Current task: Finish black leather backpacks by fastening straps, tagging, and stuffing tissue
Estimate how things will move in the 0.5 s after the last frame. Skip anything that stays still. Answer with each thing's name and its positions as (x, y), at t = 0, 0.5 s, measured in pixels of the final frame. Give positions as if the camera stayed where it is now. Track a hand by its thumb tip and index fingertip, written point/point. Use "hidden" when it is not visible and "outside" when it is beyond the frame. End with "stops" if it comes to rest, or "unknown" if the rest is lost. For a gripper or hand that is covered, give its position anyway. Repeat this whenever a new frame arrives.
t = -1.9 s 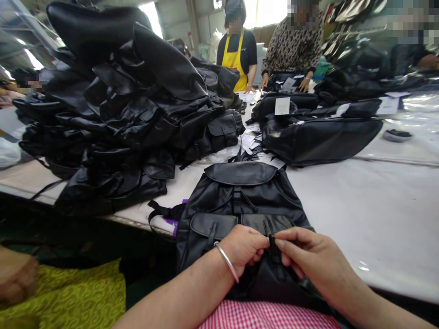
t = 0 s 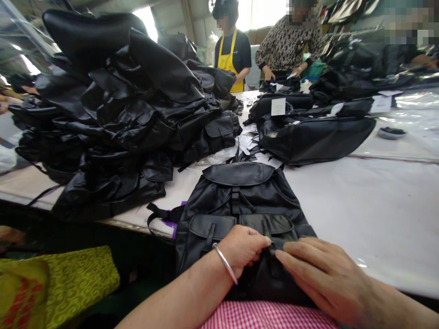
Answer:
right hand: (296, 267)/(273, 255) (285, 264)/(276, 273)

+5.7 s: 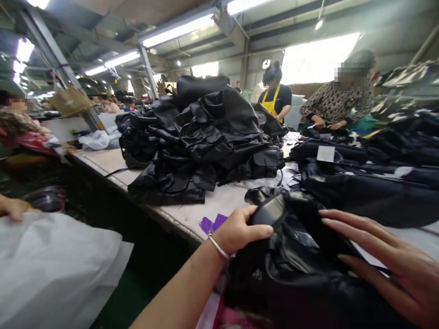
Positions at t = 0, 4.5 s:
right hand: (354, 261)/(333, 223) (384, 244)/(376, 238)

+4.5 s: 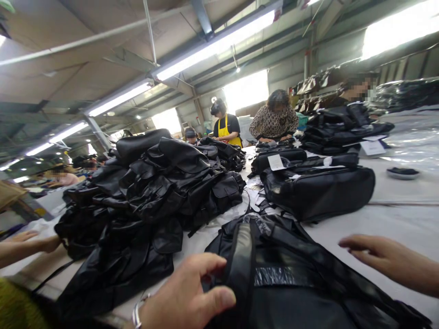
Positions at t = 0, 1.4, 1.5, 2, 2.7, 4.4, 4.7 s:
black leather backpack: hidden (262, 238) (261, 237) (269, 228) (271, 241) (241, 241) (237, 241)
white tag with QR code: hidden hidden hidden (268, 192) (275, 180) (279, 219) (283, 225)
right hand: (346, 254)/(339, 246) (286, 227)/(284, 231) (287, 227)/(284, 231) (287, 229)/(284, 233) (287, 230)/(284, 235) (242, 230)/(244, 230) (243, 228)/(244, 231)

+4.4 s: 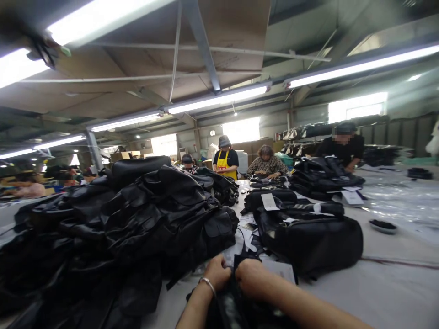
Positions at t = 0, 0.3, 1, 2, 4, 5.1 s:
black leather backpack: (237, 302) (234, 305) (243, 306) outside hidden hidden
white tag with QR code: (279, 272) (283, 281) hidden (266, 263) (280, 278) (280, 278)
black and white hang tag: hidden hidden hidden hidden (224, 269) (240, 270)
left hand: (228, 271)/(227, 270) (231, 278)/(231, 280) (234, 286)/(223, 292) (226, 266)/(228, 270) unknown

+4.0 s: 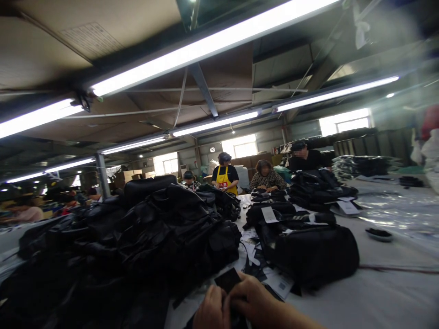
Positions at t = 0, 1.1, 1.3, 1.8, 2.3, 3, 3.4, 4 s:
black leather backpack: (240, 318) (240, 318) (240, 318) (240, 318) outside outside outside outside
black and white hang tag: (228, 281) (245, 281) (243, 287) (239, 301) (231, 294) (213, 275) stops
right hand: (233, 303)/(230, 312) (244, 283)/(242, 253) (242, 284)/(236, 271) (241, 303)/(228, 290) (247, 301)/(255, 304) (292, 318)/(286, 310) unknown

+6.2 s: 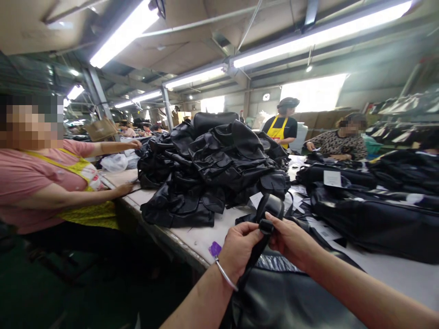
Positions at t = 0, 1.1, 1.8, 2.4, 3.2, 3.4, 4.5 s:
black leather backpack: (288, 288) (288, 289) (291, 297) (291, 297) (309, 282) (309, 283) (315, 296)
left hand: (268, 230)/(267, 232) (262, 239)/(266, 234) (260, 239)/(255, 249) (250, 256)/(252, 272) (257, 289)/(265, 289) (257, 285)/(263, 277) (243, 251)/(242, 264)
right hand: (265, 213)/(270, 228) (267, 211)/(271, 227) (272, 189)/(279, 197) (275, 192)/(282, 199) (281, 191)/(276, 198) (280, 192)/(271, 200) (260, 267)/(261, 257)

